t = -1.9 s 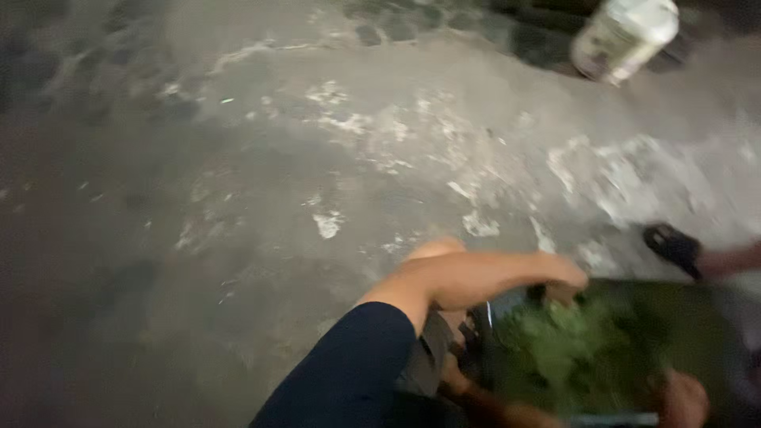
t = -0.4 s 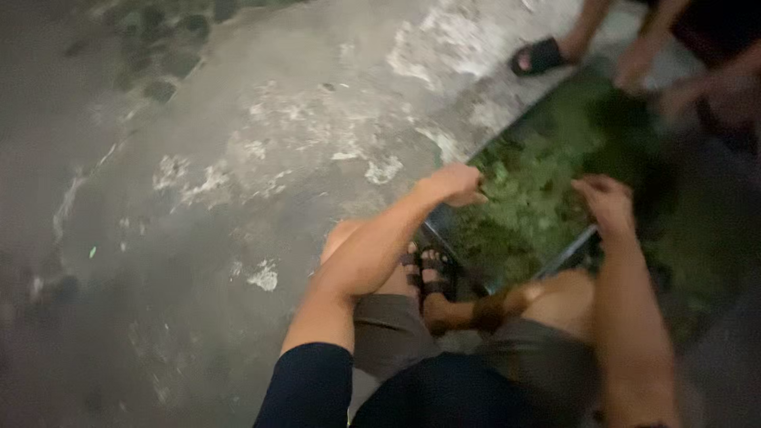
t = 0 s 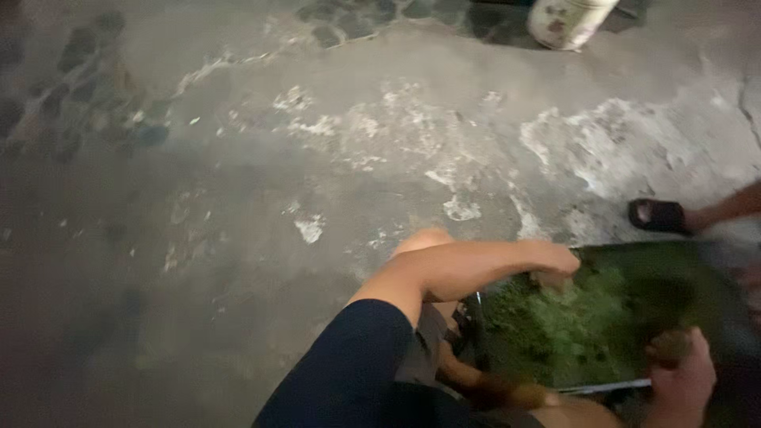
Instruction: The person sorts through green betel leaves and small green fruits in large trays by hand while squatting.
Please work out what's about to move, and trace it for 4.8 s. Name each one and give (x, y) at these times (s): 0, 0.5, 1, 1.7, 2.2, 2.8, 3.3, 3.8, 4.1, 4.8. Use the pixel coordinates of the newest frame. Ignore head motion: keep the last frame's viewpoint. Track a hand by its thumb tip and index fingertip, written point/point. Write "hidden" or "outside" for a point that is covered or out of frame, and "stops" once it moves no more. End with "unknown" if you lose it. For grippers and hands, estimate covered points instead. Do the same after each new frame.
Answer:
green paste ball: (669, 347) (660, 336) (684, 328) (641, 305) (657, 322) (677, 342) (651, 324) (627, 308) hidden hidden
left hand: (556, 289)/(539, 277) (573, 303)/(565, 287) (582, 295)/(564, 282) (639, 295)/(642, 289) (636, 285)/(640, 280) (651, 265)/(629, 276) (653, 305)/(621, 307) (620, 293)/(625, 290) (631, 296)/(623, 298) (645, 268)/(598, 277)
right hand: (677, 326)/(673, 330) (683, 311)/(672, 309) (711, 321)/(683, 320) (611, 298)/(662, 286) (639, 298)/(662, 283) (712, 328)/(685, 323) (682, 323)/(656, 337) (610, 306)/(623, 295) (616, 300)/(622, 290) (658, 303)/(648, 301)

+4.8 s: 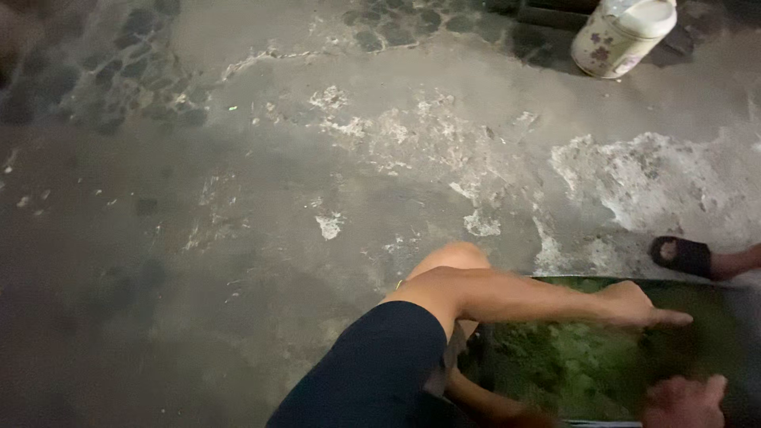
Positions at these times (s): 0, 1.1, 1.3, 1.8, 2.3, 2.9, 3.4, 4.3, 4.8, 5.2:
green paste ball: hidden hidden hidden hidden outside (682, 402) (668, 376) hidden hidden hidden
green paste ball: hidden hidden hidden hidden (632, 337) (617, 324) (605, 313) (626, 321) (629, 326) hidden
left hand: (679, 321)/(627, 322) (653, 312)/(627, 323) (670, 313)/(631, 337) (644, 308)/(627, 322) (694, 323)/(643, 347) (578, 272)/(574, 271) (632, 307)/(617, 315) (660, 314)/(640, 328) (659, 325)/(639, 333) (683, 326)/(637, 327)
right hand: (686, 358)/(675, 355) (720, 404)/(690, 393) (735, 399)/(695, 421) (698, 382)/(676, 390) outside/(711, 419) (635, 318)/(630, 309) (694, 373)/(667, 367) (715, 405)/(677, 410) outside (719, 415)/(685, 423)

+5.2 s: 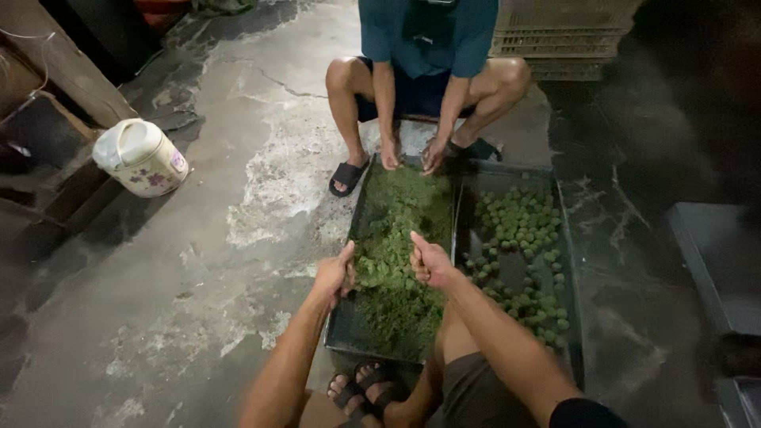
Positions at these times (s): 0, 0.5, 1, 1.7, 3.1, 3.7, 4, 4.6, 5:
green paste ball: hidden hidden (379, 261) (408, 255) hidden hidden (385, 260) (381, 256) hidden
left hand: (351, 243)/(349, 271) (358, 257)/(359, 253) (369, 258)/(371, 252) (343, 240)/(353, 252) (372, 244)/(375, 266) (353, 234)/(357, 268) (374, 259)/(376, 261) (372, 258)/(374, 258) (356, 236)/(358, 263)
right hand: (414, 234)/(419, 255) (413, 235)/(418, 217) (374, 270)/(367, 248) (405, 236)/(400, 248) (384, 255)/(380, 256) (406, 236)/(414, 257) (379, 266)/(377, 250) (380, 262)/(378, 251) (409, 233)/(414, 260)

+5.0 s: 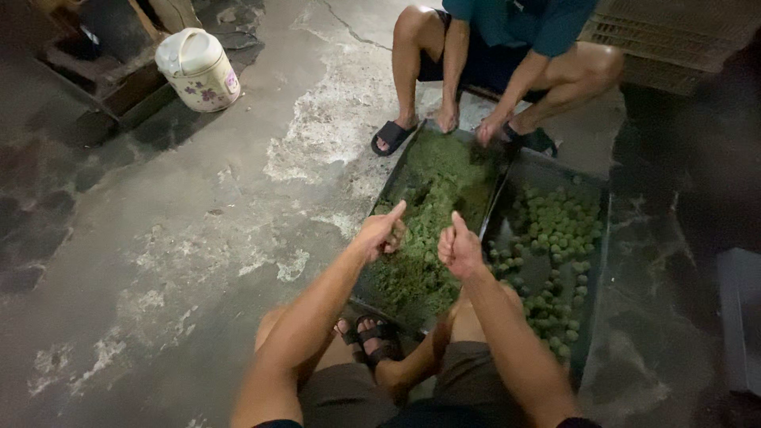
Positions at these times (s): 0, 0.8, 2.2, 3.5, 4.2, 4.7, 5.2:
left hand: (403, 203)/(399, 230) (380, 192)/(382, 227) (375, 196)/(389, 224) (375, 220)/(370, 241) (381, 208)/(371, 242) (376, 206)/(373, 233) (375, 202)/(369, 235)
right hand: (456, 213)/(455, 241) (461, 213)/(462, 240) (455, 221)/(448, 224) (433, 210)/(431, 234) (427, 213)/(438, 237) (432, 211)/(437, 231) (423, 212)/(430, 233)

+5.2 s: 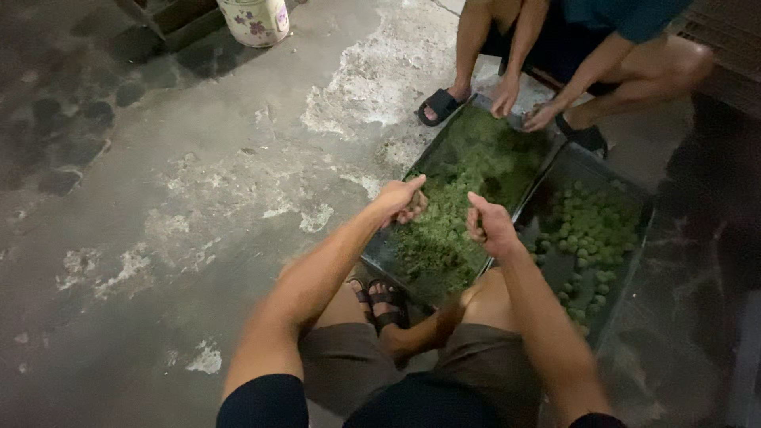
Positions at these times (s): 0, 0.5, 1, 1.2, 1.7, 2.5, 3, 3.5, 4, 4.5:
green paste ball: hidden hidden (456, 217) (482, 220) (482, 217) (481, 215) (481, 211) (503, 213) hidden hidden
left hand: (424, 174)/(411, 206) (438, 205)/(442, 201) (442, 198)/(444, 199) (439, 180)/(424, 203) (430, 184)/(424, 205) (426, 169)/(408, 201) (413, 161)/(412, 199) (445, 177)/(440, 198) (429, 197)/(413, 213) (447, 205)/(437, 198)
right hand: (471, 192)/(473, 216) (438, 216)/(442, 205) (456, 200)/(452, 205) (476, 201)/(475, 200) (481, 201)/(476, 195) (489, 196)/(479, 208) (487, 194)/(476, 205) (510, 194)/(498, 205) (488, 203)/(483, 219) (512, 190)/(498, 189)

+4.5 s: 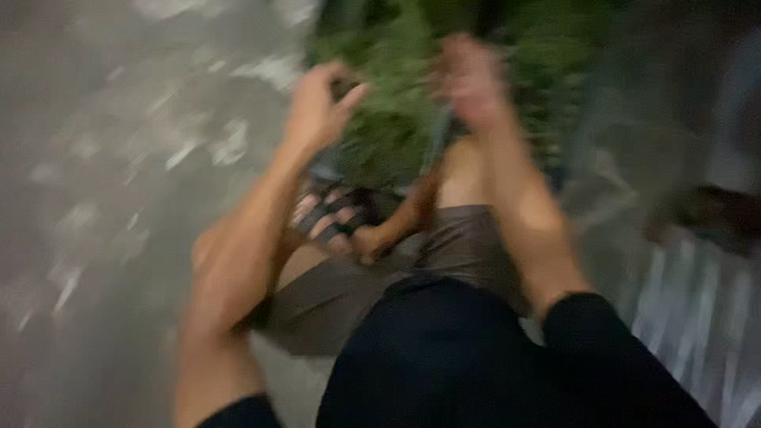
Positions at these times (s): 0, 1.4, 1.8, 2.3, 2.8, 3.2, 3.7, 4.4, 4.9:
clump of green leaf mixture: hidden hidden hidden hidden hidden (420, 55) (433, 72) (443, 77) (434, 86)
left hand: (366, 90)/(350, 83) (295, 144)/(289, 128) (287, 173)/(287, 144) (294, 183)/(300, 156) (335, 193)/(330, 159) (352, 189)/(339, 156) (364, 175)/(355, 152) (368, 161)/(360, 144) (371, 155)/(362, 139)
right hand: (446, 36)/(431, 38) (430, 31)/(428, 12) (364, 18)/outside (380, 42)/(372, 26) (396, 64)/(401, 31) (412, 68)/(404, 43) (422, 62)/(431, 67) (443, 35)/(434, 49) (416, 76)/(427, 87)

